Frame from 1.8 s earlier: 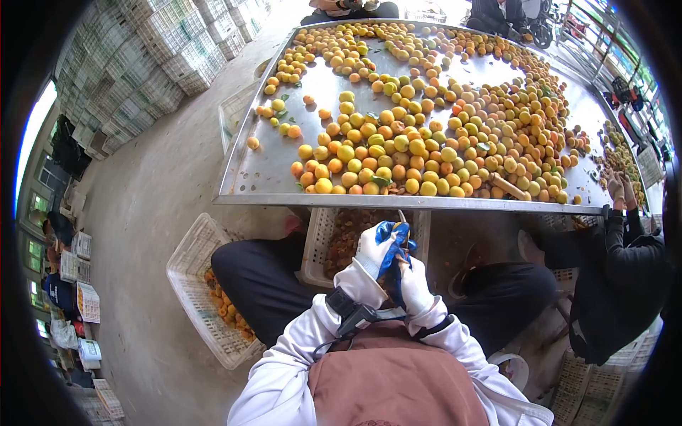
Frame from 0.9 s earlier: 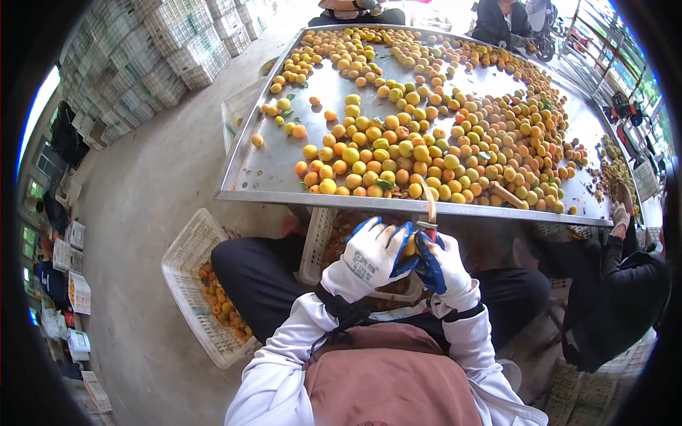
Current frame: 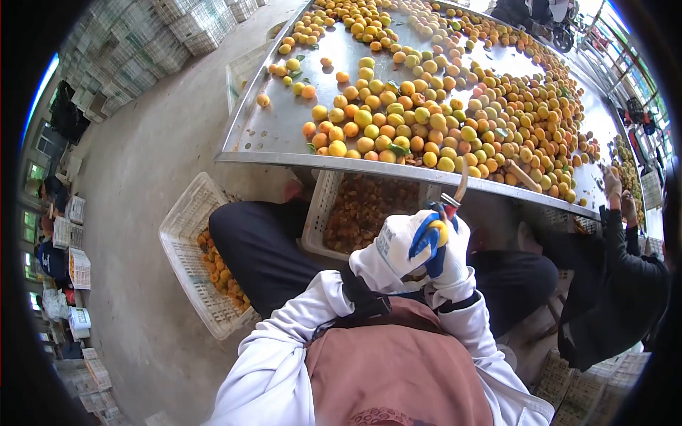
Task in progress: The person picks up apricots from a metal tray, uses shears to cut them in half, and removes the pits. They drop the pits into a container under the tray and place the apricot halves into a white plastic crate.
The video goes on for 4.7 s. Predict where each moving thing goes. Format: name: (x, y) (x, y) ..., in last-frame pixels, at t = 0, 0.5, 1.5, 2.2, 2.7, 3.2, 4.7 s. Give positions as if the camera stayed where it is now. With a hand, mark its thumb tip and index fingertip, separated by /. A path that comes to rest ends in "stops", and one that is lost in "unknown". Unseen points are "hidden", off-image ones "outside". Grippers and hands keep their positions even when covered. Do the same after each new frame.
red-handled cutting shears: (452, 204) (450, 198) (427, 207) (488, 192) (481, 193) (474, 203) (411, 214)
yellow apricot: (437, 232) (429, 219) (396, 223) (422, 216) (416, 211) (409, 205) (378, 184)
left hand: (436, 236)/(437, 217) (436, 235)/(434, 202) (389, 192)/(409, 197) (414, 200)/(426, 210) (414, 207)/(420, 210) (404, 191)/(417, 200) (371, 175)/(378, 177)
right hand: (439, 211)/(428, 208) (442, 215)/(433, 206) (417, 219)/(418, 205) (474, 178)/(462, 181) (472, 180)/(454, 188) (463, 194)/(454, 215) (400, 218)/(405, 215)

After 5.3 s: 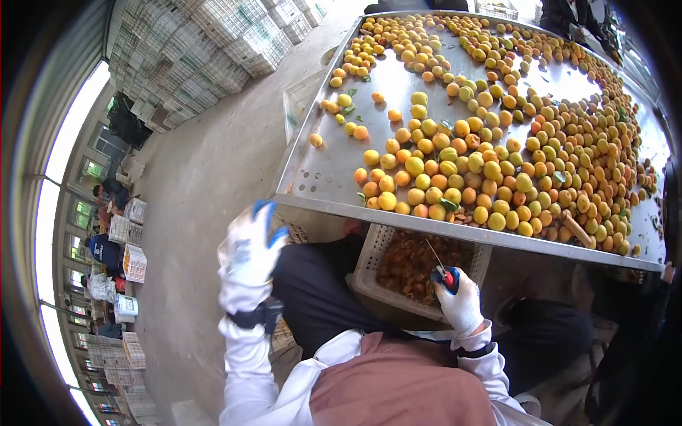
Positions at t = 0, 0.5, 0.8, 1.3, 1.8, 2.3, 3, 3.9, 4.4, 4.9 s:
red-handled cutting shears: (443, 271) (448, 273) (454, 275) (444, 289) (448, 286) (453, 295) (455, 296) (450, 304) (454, 302) (463, 302)
yellow-green apricot: hidden hidden (410, 187) (421, 256) (430, 268) (440, 271) (440, 280) (445, 275) (452, 271) (449, 280)
left hand: (285, 232)/(271, 205) (415, 171)/(416, 153) (407, 190)/(410, 170) (416, 270)/(428, 234) (428, 279)/(432, 221) (441, 283)/(453, 263) (445, 291)/(445, 259) (457, 293)/(452, 273) (458, 284)/(462, 269) (447, 296)/(451, 262)
right hand: (437, 283)/(442, 275) (445, 287)/(450, 277) (445, 289)/(448, 276) (437, 300)/(438, 292) (439, 300)/(440, 295) (441, 302)/(441, 297) (441, 305)/(440, 300) (442, 310)/(432, 313) (451, 301)/(442, 309) (452, 304)/(445, 299)

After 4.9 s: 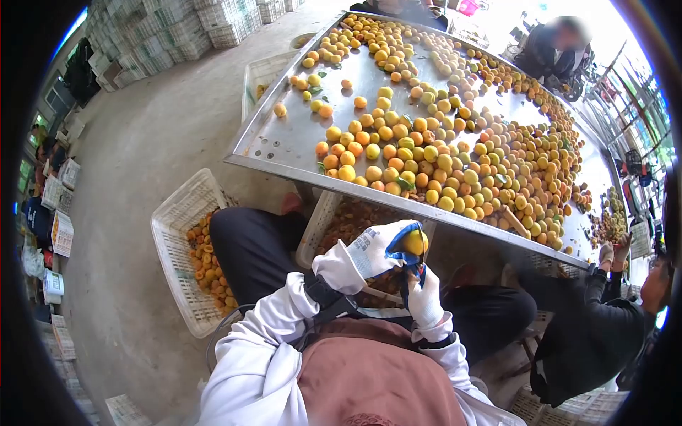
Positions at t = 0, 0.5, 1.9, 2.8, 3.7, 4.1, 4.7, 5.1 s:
red-handled cutting shears: (421, 268) (411, 266) (431, 254) (458, 217) (478, 194) (504, 217) (427, 221) (399, 223)
yellow-green apricot: (415, 242) (410, 237) (419, 260) (392, 236) (412, 213) (436, 199) stops
yellow-orange apricot: hidden hidden hidden hidden hidden hidden (378, 139) (383, 175)
left hand: (412, 257)/(416, 226) (417, 247)/(417, 228) (421, 253)/(427, 249) (392, 212)/(416, 215) (421, 215)/(418, 203) (375, 131)/(375, 119) (376, 146)/(381, 126) (386, 187)/(390, 156)
right hand: (410, 270)/(403, 266) (403, 266)/(397, 263) (412, 269)/(427, 251) (444, 220)/(436, 219) (466, 203)/(455, 202) (498, 219)/(487, 218) (424, 230)/(420, 224) (393, 238)/(390, 233)

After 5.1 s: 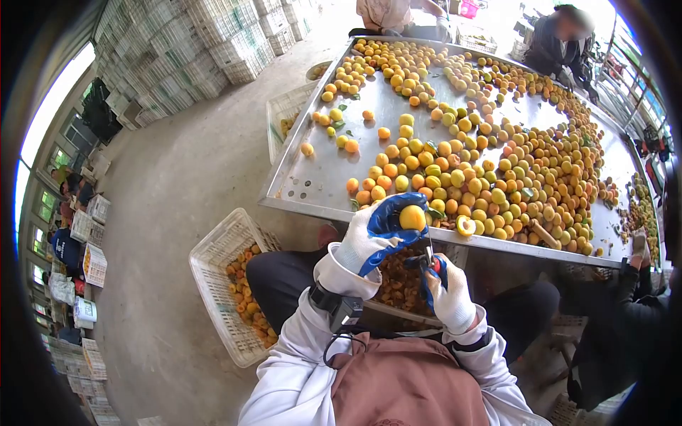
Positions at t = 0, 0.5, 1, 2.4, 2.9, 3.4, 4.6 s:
red-handled cutting shears: (430, 259) (431, 275) (439, 278) (443, 298) (429, 295) (468, 269) (377, 240)
yellow-orange apricot: (412, 218) (414, 239) (430, 250) (436, 277) (429, 277) (426, 254) (259, 281)
left hand: (415, 231)/(417, 197) (413, 251)/(418, 213) (420, 267)/(416, 209) (438, 295)/(445, 266) (437, 288)/(442, 267) (425, 251)/(435, 246) (447, 245)/(442, 215)
right hand: (426, 273)/(423, 269) (425, 287)/(419, 291) (428, 290)/(423, 289) (430, 302)/(426, 294) (425, 299)/(418, 314) (447, 276)/(453, 267) (367, 259)/(372, 239)

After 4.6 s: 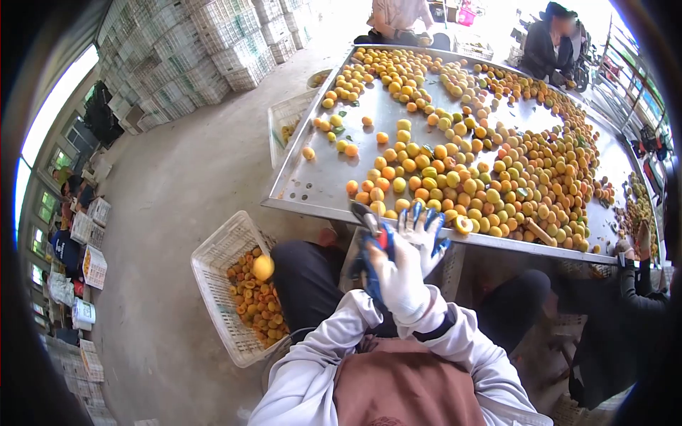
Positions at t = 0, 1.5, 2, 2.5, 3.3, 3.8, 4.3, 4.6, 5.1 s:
red-handled cutting shears: (375, 229) (439, 270) (441, 276) (442, 282) (444, 282) (432, 280) stops
yellow-orange apricot: hidden (426, 223) (430, 241) (439, 260) (437, 258) (420, 258) (411, 257) stops
left hand: (444, 241)/(438, 213) (416, 227)/(423, 207) (429, 249)/(434, 223) (436, 262)/(439, 236) (441, 264)/(446, 263) (430, 274)/(429, 252) (423, 268)/(422, 256) (418, 265)/(418, 256) (414, 272)/(416, 248)
right hand: (366, 247)/(371, 228) (433, 280)/(431, 276) (434, 286)/(433, 285) (439, 288)/(430, 280) (435, 288)/(427, 282) (428, 288)/(424, 276) (436, 287)/(420, 296) (421, 281)/(416, 274) (422, 284)/(421, 279)

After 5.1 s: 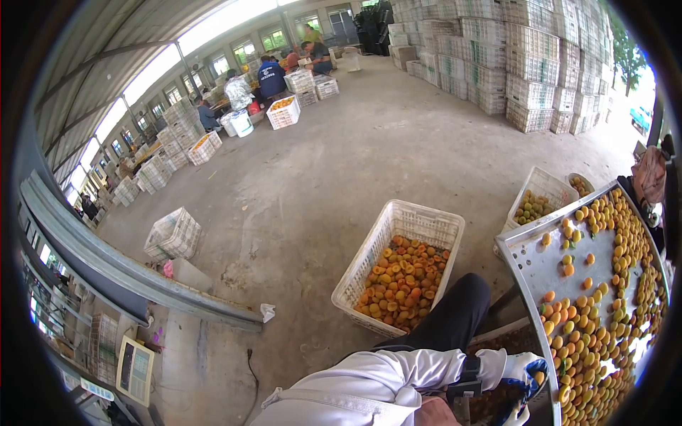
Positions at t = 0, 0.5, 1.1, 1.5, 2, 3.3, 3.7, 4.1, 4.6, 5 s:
red-handled cutting shears: (522, 405) (550, 399) (552, 402) (553, 401) (566, 386) (529, 414) (532, 412) (528, 414) (538, 410) (583, 410)
yellow-orange apricot: (538, 377) hidden hidden hidden (551, 388) hidden hidden hidden hidden hidden
yellow-orange apricot: hidden hidden hidden hidden hidden (558, 395) (548, 398) (546, 400) (551, 404) (585, 381)
left hand: (529, 391)/(544, 378) (540, 396)/(554, 381) (541, 402)/(551, 397) (546, 390)/(553, 391) (544, 395)/(561, 376) (557, 395)/(562, 393) (551, 388)/(552, 396) (550, 394)/(553, 394) (555, 404)/(554, 404) (590, 374)/(590, 377)
right hand: (517, 402)/(516, 398) (548, 397)/(550, 387) (553, 397)/(563, 388) (548, 393)/(555, 391) (560, 390)/(561, 385) (523, 416)/(521, 410) (527, 411)/(521, 406) (522, 412)/(520, 408) (536, 410)/(532, 405) (577, 402)/(582, 401)

